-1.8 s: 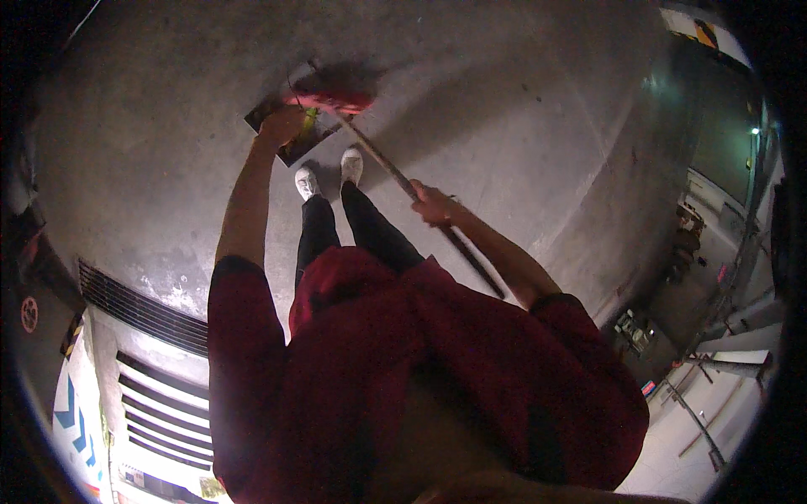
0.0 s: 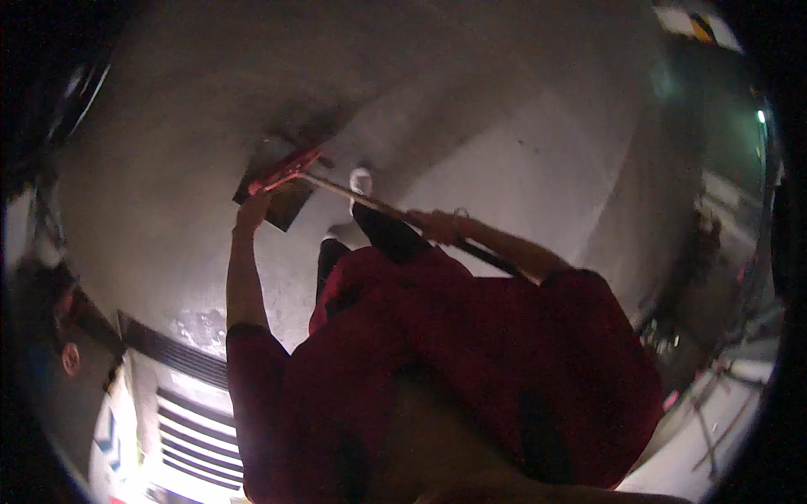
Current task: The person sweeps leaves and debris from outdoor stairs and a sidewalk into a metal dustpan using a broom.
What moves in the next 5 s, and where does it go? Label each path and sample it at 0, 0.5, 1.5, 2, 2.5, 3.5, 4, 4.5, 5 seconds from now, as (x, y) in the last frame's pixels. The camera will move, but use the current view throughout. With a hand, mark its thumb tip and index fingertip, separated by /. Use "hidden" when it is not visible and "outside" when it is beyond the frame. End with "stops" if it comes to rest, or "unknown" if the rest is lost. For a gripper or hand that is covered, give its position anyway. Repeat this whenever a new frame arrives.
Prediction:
red broom with wooden handle: (347, 194) (394, 66) (180, 110) (146, 108) (114, 208) (157, 357) (164, 412) (195, 443) (230, 469)
metal dustpan: (279, 192) (229, 209) (210, 212) (183, 214) (175, 251) (201, 313) (217, 371) (229, 408) (230, 449)
left hand: (267, 201)/(268, 193) (215, 248)/(215, 247) (207, 251)/(213, 253) (193, 243)/(200, 245) (191, 276)/(199, 278) (221, 329)/(229, 325) (231, 380)/(234, 374) (246, 415)/(246, 412) (234, 454)/(235, 450)
right hand: (418, 235)/(407, 213) (433, 105)/(431, 93) (230, 60)/(208, 67) (167, 91)/(167, 91) (103, 142)/(105, 158) (115, 327)/(129, 335) (127, 389)/(135, 393) (165, 430)/(170, 433) (212, 462)/(218, 463)

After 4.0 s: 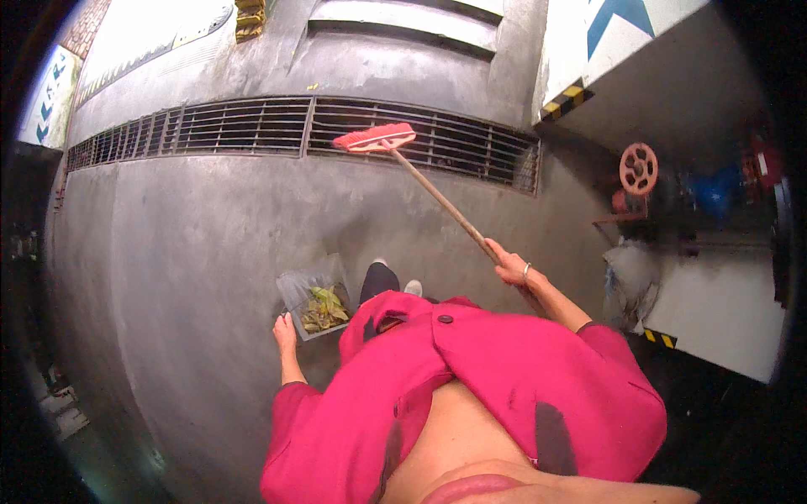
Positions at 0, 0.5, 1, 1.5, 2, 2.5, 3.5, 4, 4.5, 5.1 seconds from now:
red broom with wooden handle: (430, 189) (397, 50) outside outside outside outside (490, 16) (525, 32) (410, 2) (355, 12)
metal dustpan: (315, 300) (319, 154) (334, 33) outside outside outside (441, 11) (416, 12) (366, 11) (302, 45)
left hand: (288, 314)/(286, 320) (281, 169)/(282, 181) (313, 45)/(312, 54) outside/(332, 0) outside outside/(408, 2) (434, 7)/(426, 13) (399, 8)/(391, 11) (360, 19)/(354, 22) (304, 53)/(302, 61)
right hand: (498, 267)/(486, 240) (462, 82)/(451, 71) outside outside outside (513, 15)/(510, 14) (517, 32)/(513, 33) (521, 41)/(524, 42) (451, 15)/(447, 15) (401, 7)/(387, 8)

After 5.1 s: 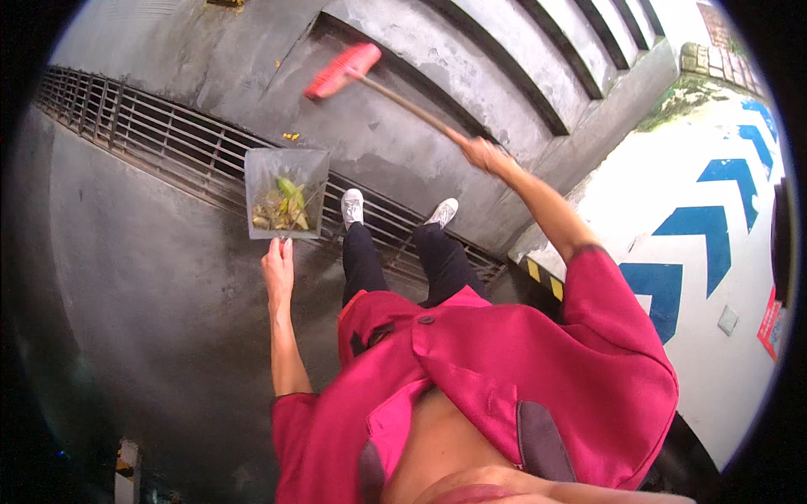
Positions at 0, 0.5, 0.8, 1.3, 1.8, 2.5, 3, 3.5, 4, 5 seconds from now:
red broom with wooden handle: (395, 98) (368, 119) (457, 151) (516, 232) (435, 257) (400, 247) (481, 106) (470, 25) (574, 154) (589, 84)
metal dustpan: (285, 194) (286, 213) (317, 209) (382, 207) (384, 210) (321, 224) (345, 173) (399, 60) (439, 80) (509, 93)
left hand: (289, 239)/(285, 246) (260, 260)/(257, 269) (276, 260)/(271, 268) (336, 219)/(324, 211) (365, 221)/(352, 217) (305, 240)/(297, 238) (306, 173)/(292, 182) (368, 103)/(356, 109) (430, 102)/(414, 104) (480, 68)/(460, 73)
right hand: (468, 148)/(449, 127) (453, 166)/(425, 149) (513, 200)/(496, 181) (537, 300)/(541, 280) (464, 319)/(459, 296) (443, 298)/(438, 283) (528, 204)/(521, 167) (521, 83)/(506, 64) (610, 226)/(607, 210) (613, 170)/(612, 140)

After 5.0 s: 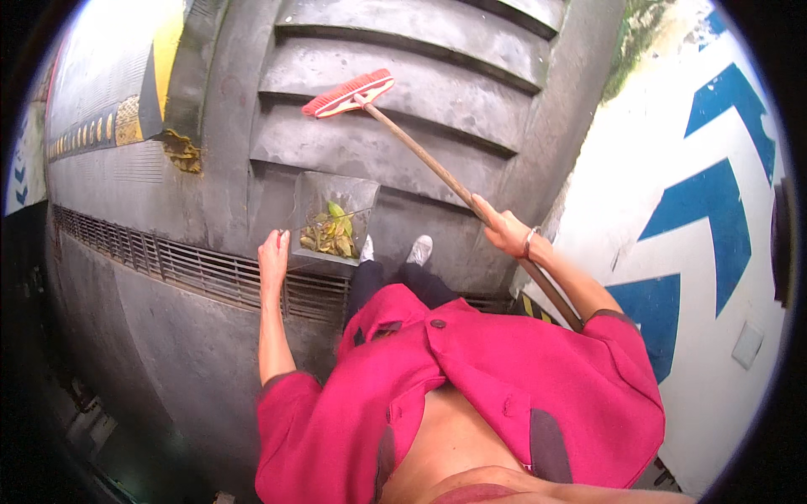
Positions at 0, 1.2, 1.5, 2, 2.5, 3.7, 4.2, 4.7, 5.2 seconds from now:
red broom with wooden handle: (416, 149) (441, 66) (401, 113) (352, 110) (324, 75) outside outside outside outside
metal dustpan: (334, 219) (314, 119) (326, 121) (293, 129) (278, 116) (220, 30) (226, 14) (234, 4) (255, 6)
left hand: (286, 231)/(280, 240) (302, 135)/(297, 147) (313, 134)/(308, 145) (286, 135)/(283, 145) (257, 130)/(253, 143) (185, 68)/(185, 78) (180, 50)/(179, 62) (177, 42)/(175, 55) (192, 46)/(199, 53)
right hand: (488, 228)/(476, 192) (489, 129)/(487, 108) (486, 175)/(471, 147) (419, 156)/(405, 130) (393, 98)/(369, 81) outside outside outside outside

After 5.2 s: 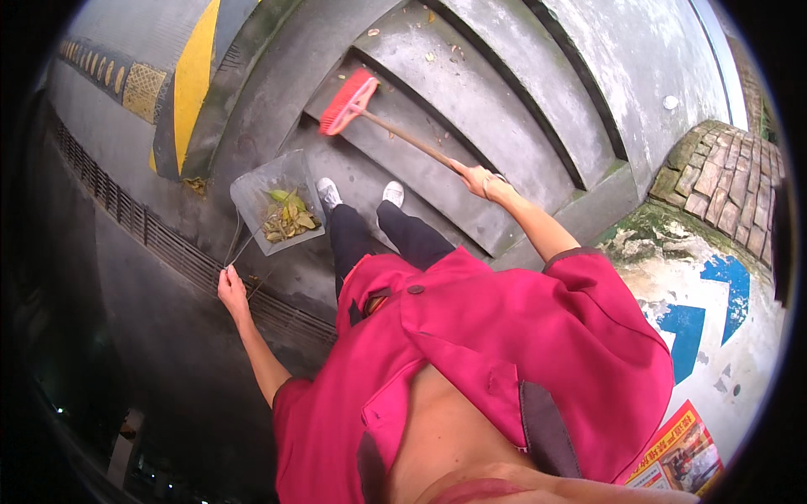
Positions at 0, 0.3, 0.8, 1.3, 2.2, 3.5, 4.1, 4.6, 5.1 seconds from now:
red broom with wooden handle: (400, 132) (417, 145) (422, 156) (437, 175) (443, 205) (483, 278) (504, 299) (452, 292) (454, 306)
metal dustpan: (279, 204) (288, 220) (301, 224) (306, 226) (391, 266) (419, 273) (403, 264) stops
left hand: (230, 265)/(237, 277) (238, 271)/(244, 283) (257, 278)/(262, 290) (296, 263)/(293, 270) (376, 287)/(366, 287) (405, 276)/(395, 275) (384, 271)/(374, 269) stops
right hand: (464, 178)/(452, 159) (495, 208)/(481, 184) (497, 216)/(482, 192) (502, 229)/(492, 209) (477, 248)/(472, 230) (480, 341)/(490, 320) (488, 354)/(499, 335) (463, 356)/(469, 331) (466, 370)/(472, 345)

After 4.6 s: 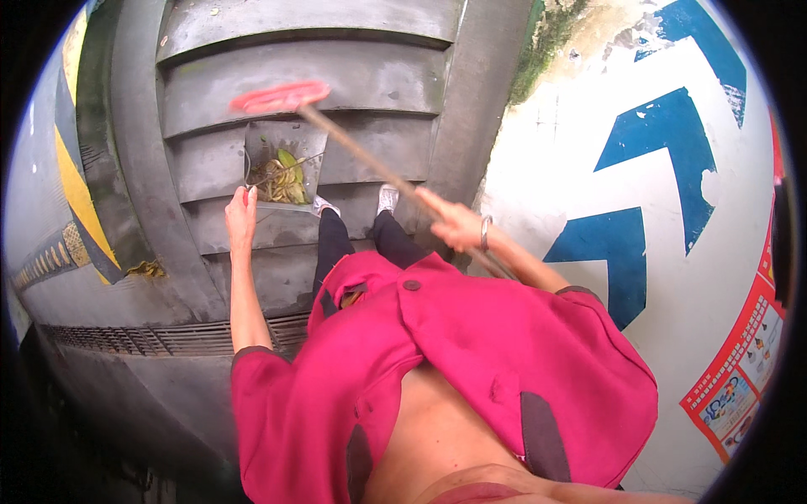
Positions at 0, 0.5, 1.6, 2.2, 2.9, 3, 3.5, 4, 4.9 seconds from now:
red broom with wooden handle: (354, 149) (368, 162) (388, 200) (329, 246) (237, 186) (208, 142) (179, 17) outside outside
metal dustpan: (282, 164) (288, 165) (309, 191) (290, 268) (245, 240) (236, 238) (175, 173) (122, 118) (131, 110)
left hand: (254, 187)/(247, 197) (264, 189)/(257, 199) (278, 232)/(270, 240) (273, 283)/(271, 291) (233, 287)/(233, 293) (220, 285)/(221, 292) (160, 253)/(167, 265) (108, 188)/(114, 200) (101, 179)/(106, 193)
right hand: (442, 220)/(424, 182) (460, 237)/(442, 198) (473, 243)/(451, 213) (417, 258)/(392, 239) (343, 175)/(303, 169) (326, 120)/(285, 118) outside outside outside

